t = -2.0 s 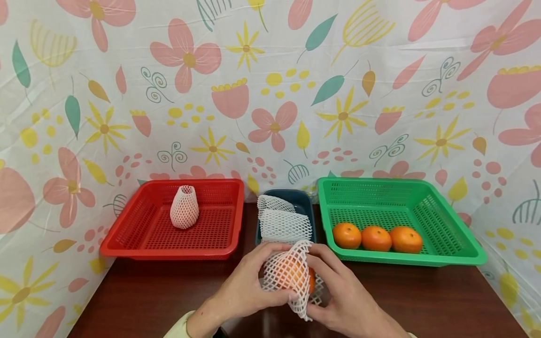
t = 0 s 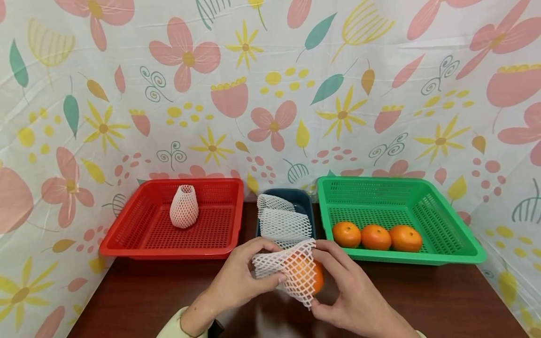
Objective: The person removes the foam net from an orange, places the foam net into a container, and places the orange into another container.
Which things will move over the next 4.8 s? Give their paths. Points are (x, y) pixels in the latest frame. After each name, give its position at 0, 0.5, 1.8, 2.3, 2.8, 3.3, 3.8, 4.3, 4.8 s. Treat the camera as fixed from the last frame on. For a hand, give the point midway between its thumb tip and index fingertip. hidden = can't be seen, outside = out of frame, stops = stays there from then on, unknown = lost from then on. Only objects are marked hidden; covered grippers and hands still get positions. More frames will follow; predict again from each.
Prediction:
orange: (304, 276) (307, 276) (319, 268) (327, 264) (339, 256) (343, 244) (347, 229) (349, 217) (349, 209)
white foam net: (287, 270) (285, 268) (274, 255) (269, 244) (267, 232) (272, 219) (272, 209) (275, 201) (277, 194)
left hand: (293, 265) (285, 262) (271, 245) (264, 237) (264, 224) (269, 210) (271, 199) (274, 193) (277, 187)
right hand: (317, 279) (318, 277) (329, 270) (336, 266) (348, 258) (352, 247) (356, 230) (357, 219) (357, 209)

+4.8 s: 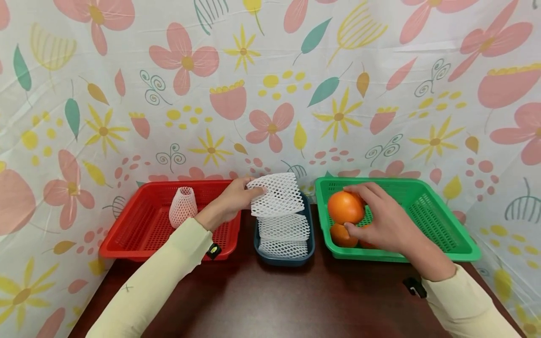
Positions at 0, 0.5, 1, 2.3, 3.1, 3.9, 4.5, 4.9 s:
right hand: (354, 208) (353, 203) (351, 199) (342, 205) (343, 208) (342, 211) (343, 208) (343, 203)

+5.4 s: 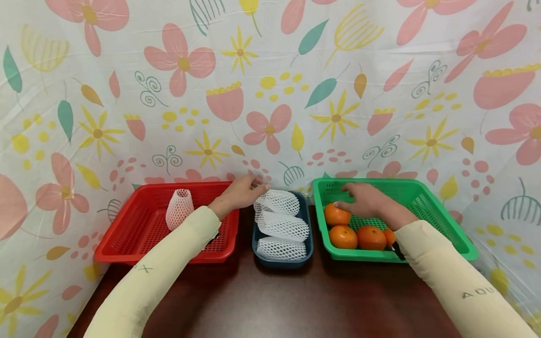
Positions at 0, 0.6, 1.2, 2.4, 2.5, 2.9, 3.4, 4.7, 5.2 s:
white foam net: (179, 208) (179, 208) (179, 208) (179, 208) (179, 208) (179, 208) (179, 208) (191, 205) (189, 205)
left hand: (274, 185) (267, 183) (250, 185) (218, 193) (216, 193) (206, 194) (190, 195) stops
right hand: (347, 199) (348, 197) (348, 197) (346, 226) (345, 230) (338, 246) (329, 262) (325, 274) (325, 274)

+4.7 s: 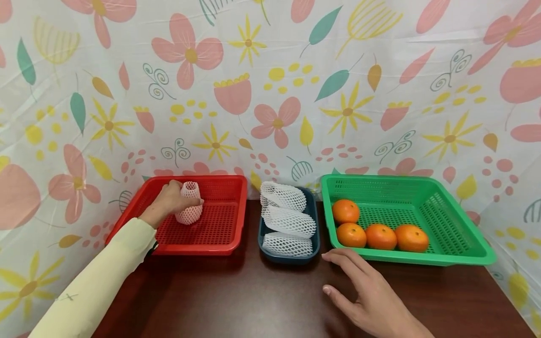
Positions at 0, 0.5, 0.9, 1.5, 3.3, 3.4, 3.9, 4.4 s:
left hand: (198, 192) (197, 191) (198, 198) (200, 205) (203, 204) (202, 203) (203, 208) (200, 204)

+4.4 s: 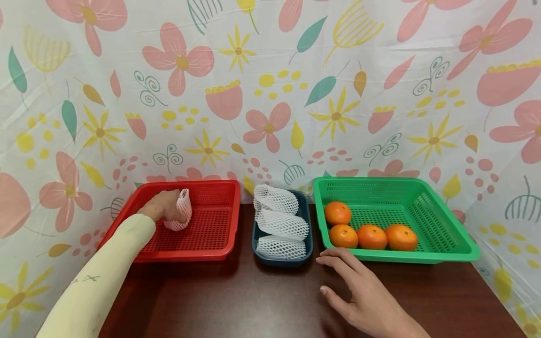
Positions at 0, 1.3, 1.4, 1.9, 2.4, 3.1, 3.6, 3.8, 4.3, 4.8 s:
orange: (178, 216) (182, 210) (183, 210) (186, 210) (192, 211) (209, 220) (230, 232) (241, 239) (267, 259) (279, 267)
white foam net: (181, 209) (184, 203) (184, 203) (185, 203) (188, 206) (203, 217) (220, 230) (228, 236) (254, 256) (266, 264)
left hand: (194, 209) (197, 201) (197, 201) (195, 199) (198, 204) (216, 212) (234, 222) (242, 232) (268, 252) (278, 258)
right hand: (327, 276) (326, 276) (326, 275) (325, 276) (325, 276) (324, 273) (321, 273) (319, 274) (319, 273) (315, 284)

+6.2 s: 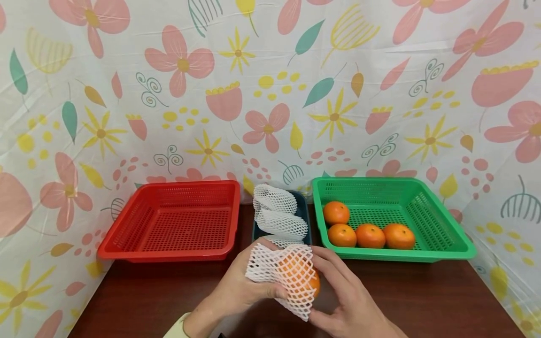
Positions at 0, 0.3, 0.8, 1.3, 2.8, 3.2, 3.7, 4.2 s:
orange: (298, 279) (302, 279) (303, 279) (308, 276) (344, 241) (352, 227) (358, 213) (363, 202)
white foam net: (283, 275) (284, 276) (284, 275) (280, 267) (282, 217) (283, 209) stops
left hand: (293, 270) (292, 267) (279, 260) (275, 252) (275, 208) (278, 200) (278, 197) (279, 196)
right hand: (310, 282) (314, 283) (316, 282) (315, 275) (349, 243) (355, 229) (363, 214) (367, 201)

